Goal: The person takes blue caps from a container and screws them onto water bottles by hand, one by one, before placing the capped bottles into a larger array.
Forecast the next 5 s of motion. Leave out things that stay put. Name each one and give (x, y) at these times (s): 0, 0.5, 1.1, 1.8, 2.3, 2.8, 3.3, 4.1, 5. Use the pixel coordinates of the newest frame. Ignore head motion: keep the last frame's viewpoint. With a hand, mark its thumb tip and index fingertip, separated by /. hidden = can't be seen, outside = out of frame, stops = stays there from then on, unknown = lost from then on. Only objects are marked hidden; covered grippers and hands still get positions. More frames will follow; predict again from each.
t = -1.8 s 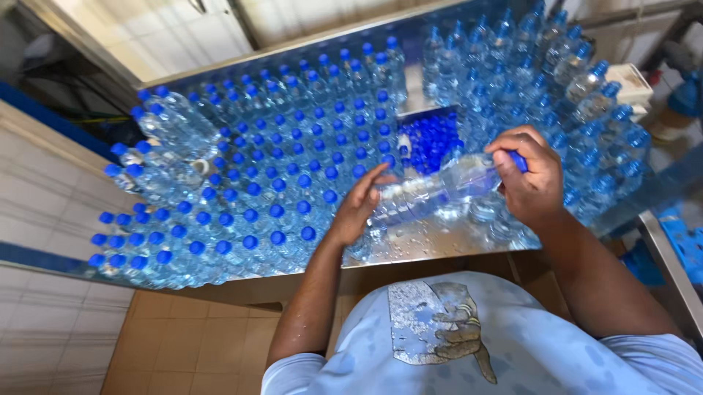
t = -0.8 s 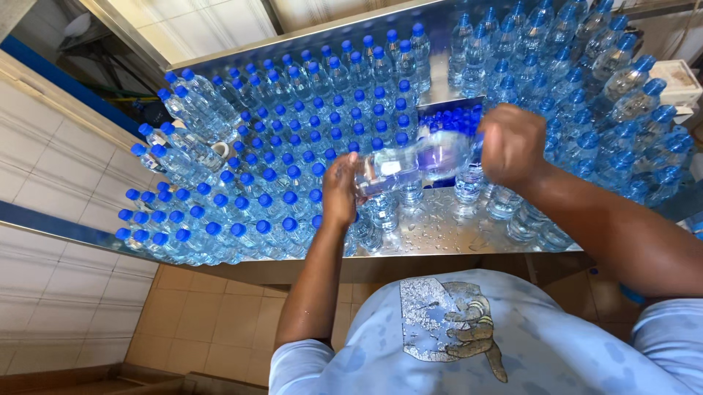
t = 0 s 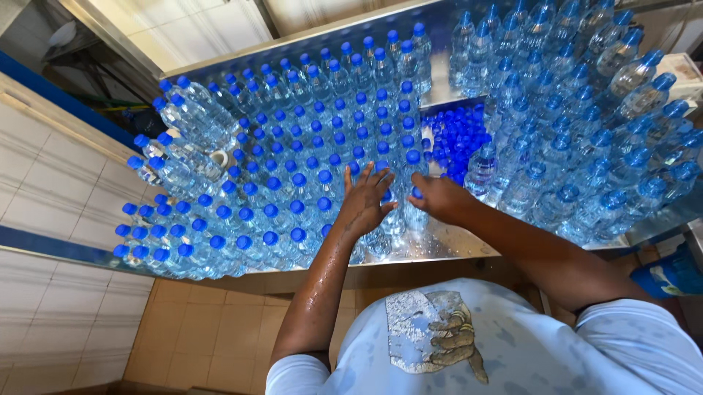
clear water bottle: (480, 170) (480, 170) (480, 170) (480, 170) (480, 170) (474, 184) (468, 110) (442, 170) (416, 213)
blue bottle cap: hidden hidden hidden hidden hidden (476, 140) (537, 76) hidden (416, 191)
left hand: (396, 206)/(394, 178) (406, 189)/(399, 150) (398, 176)/(393, 165) (392, 185)/(382, 161) (394, 180)/(388, 152) (417, 162)/(408, 134) (401, 115)/(401, 115) (368, 160)/(379, 157) (402, 241)/(397, 189)
right hand: (409, 200)/(413, 189) (429, 156)/(429, 159) (419, 166)/(413, 164) (433, 186)/(435, 188) (467, 183)/(465, 167) (471, 158)/(470, 148) (543, 56)/(525, 44) (523, 134)/(519, 144) (419, 211)/(421, 198)

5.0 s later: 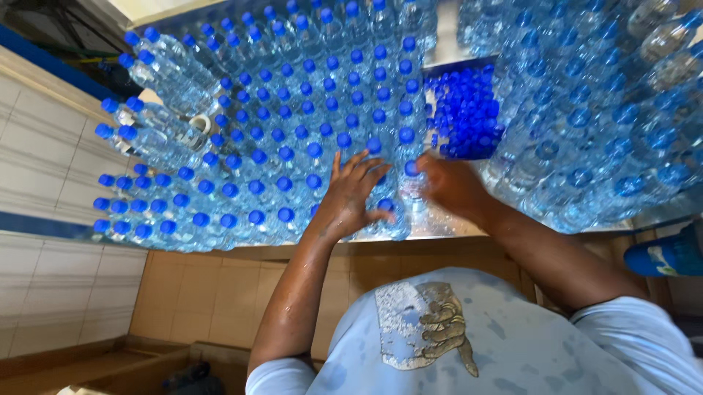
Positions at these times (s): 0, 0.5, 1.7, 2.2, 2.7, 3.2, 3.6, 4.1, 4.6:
clear water bottle: hidden hidden (501, 214) (445, 151) (447, 170) (476, 163) (447, 225) (422, 224) (422, 224)
blue bottle cap: hidden hidden (588, 222) (532, 134) (538, 156) (564, 121) (449, 206) (422, 212) (422, 212)
left hand: (395, 224)/(392, 167) (391, 234)/(393, 189) (426, 176)/(431, 154) (390, 149)/(389, 148) (387, 150)/(388, 149) (435, 211)/(421, 179) (425, 215)/(428, 186) (417, 242)/(433, 190) (419, 236)/(429, 211)
right hand: (415, 187)/(418, 173) (422, 159)/(425, 157) (562, 191)/(555, 200) (550, 87)/(495, 96) (526, 155)/(510, 130) (550, 118)/(541, 127) (440, 215)/(450, 202) (440, 162)/(439, 161) (423, 146)/(424, 148)

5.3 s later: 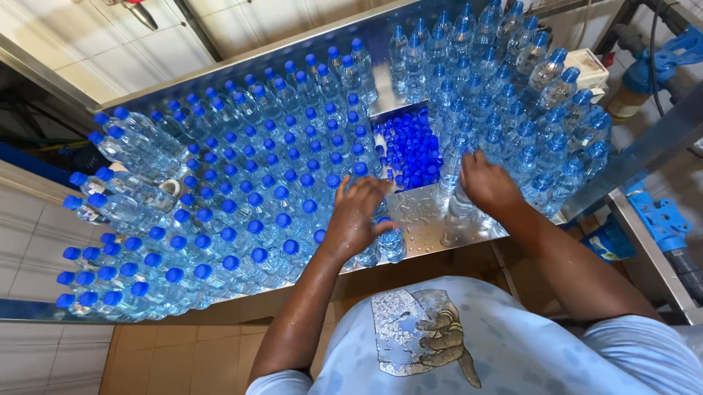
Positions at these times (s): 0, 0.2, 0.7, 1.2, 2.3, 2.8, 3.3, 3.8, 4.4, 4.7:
clear water bottle: (464, 195) (443, 186) (392, 153) (402, 161) (401, 215) stops
clear water bottle: hidden hidden hidden hidden hidden hidden (454, 151) (456, 175) (399, 159) (366, 178)
blue bottle cap: hidden (492, 165) (457, 129) (464, 134) (399, 199) stops
blue bottle cap: hidden hidden hidden hidden hidden hidden hidden hidden (471, 123) (435, 120)
left hand: (399, 230)/(393, 184) (372, 172)/(368, 156) (327, 146)/(339, 150) (336, 160)/(350, 161) (384, 216)/(376, 187) (383, 219)/(375, 191) (390, 219)/(382, 187) (397, 210)/(391, 178) (315, 131)/(340, 133) (318, 157)/(325, 151)
right hand: (461, 173)/(468, 166) (477, 160)/(473, 150) (451, 137)/(435, 118) (451, 154)/(441, 132) (390, 213)/(390, 201) (389, 183)/(389, 186) (395, 175)/(399, 177) (446, 149)/(443, 143) (456, 117)/(464, 115) (439, 116)/(432, 98)

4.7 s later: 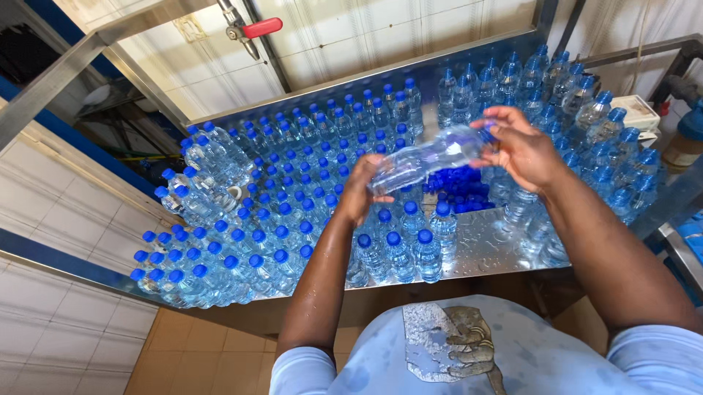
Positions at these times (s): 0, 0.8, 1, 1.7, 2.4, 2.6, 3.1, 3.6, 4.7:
clear water bottle: (428, 160) (426, 153) (478, 125) (449, 186) (443, 189) stops
blue bottle cap: (489, 131) (490, 127) hidden hidden hidden hidden hidden hidden (437, 178)
left hand: (378, 157)/(383, 156) (406, 191)/(385, 160) (452, 196)/(431, 143) (451, 211)/(445, 185) (457, 213)/(449, 182) (457, 212)/(448, 182) (458, 211)/(447, 182) (457, 209)/(447, 180) (427, 201)/(418, 172)
right hand: (493, 125)/(486, 112) (497, 103)/(495, 137) (541, 76)/(549, 81) (447, 170)/(435, 176) (436, 212)/(436, 217) (423, 185)/(418, 181) (456, 160)/(457, 153) (427, 174)/(422, 172) (460, 83)/(461, 77)

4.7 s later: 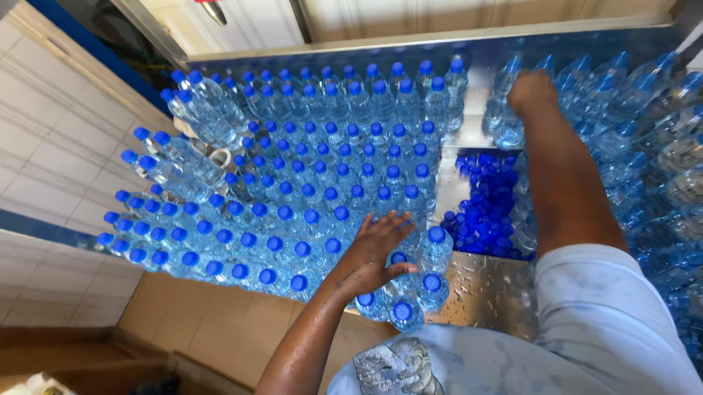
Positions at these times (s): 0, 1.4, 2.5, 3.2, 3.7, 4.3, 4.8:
clear water bottle: (512, 121) (400, 187) (445, 178) stops
clear water bottle: (501, 93) (501, 93) (501, 93) (501, 93) (495, 109) (472, 117) (358, 234)
blue bottle cap: hidden (472, 187) hidden (450, 148) stops
left hand: (415, 270)/(417, 225) (352, 157)/(366, 166) (408, 260)/(401, 198) (411, 256)/(406, 196) (441, 291)/(449, 256) (343, 177)/(357, 165) (349, 158)/(357, 152)
right hand: (520, 88)/(525, 79) (463, 194)/(476, 163) (440, 157)/(448, 149) (451, 202)/(456, 204) (501, 78)/(505, 63) (500, 69)/(506, 69) (486, 127)/(484, 99)

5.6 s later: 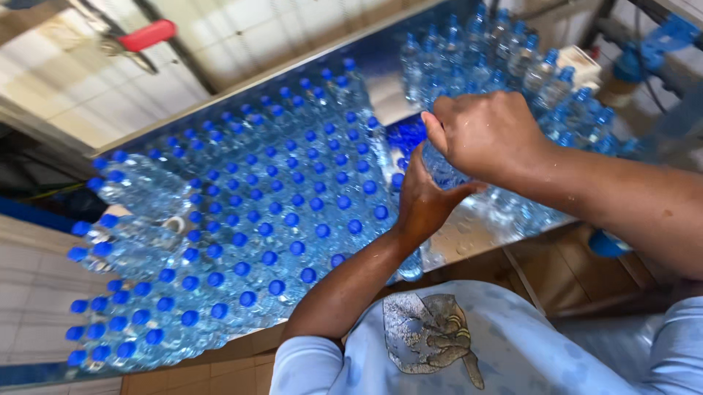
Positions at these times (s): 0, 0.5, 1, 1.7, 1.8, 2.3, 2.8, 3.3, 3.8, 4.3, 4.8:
clear water bottle: (443, 167) (480, 207) (472, 213) (471, 225) (470, 225) (472, 221) (472, 221) (485, 221) (487, 154) (393, 188) (383, 144)
blue bottle cap: hidden hidden (477, 193) hidden hidden hidden (458, 173) (484, 146) (520, 108) (447, 139) (444, 102)
left hand: (483, 188)/(425, 140) (496, 210)/(470, 192) (491, 217)/(472, 200) (489, 220)/(469, 204) (489, 219)/(469, 204) (489, 218)/(465, 202) (480, 244)/(460, 219) (497, 238)/(465, 203) (393, 160)/(409, 151) (314, 180)/(340, 186) (333, 170)/(334, 145)
right hand: (426, 117)/(453, 129) (467, 192)/(466, 161) (476, 205)/(454, 190) (426, 216)/(430, 191) (431, 220)/(433, 192) (433, 216)/(433, 189) (470, 177)/(454, 174) (476, 205)/(464, 196) (533, 84)/(514, 87) (446, 123)/(437, 126) (437, 87)/(452, 127)

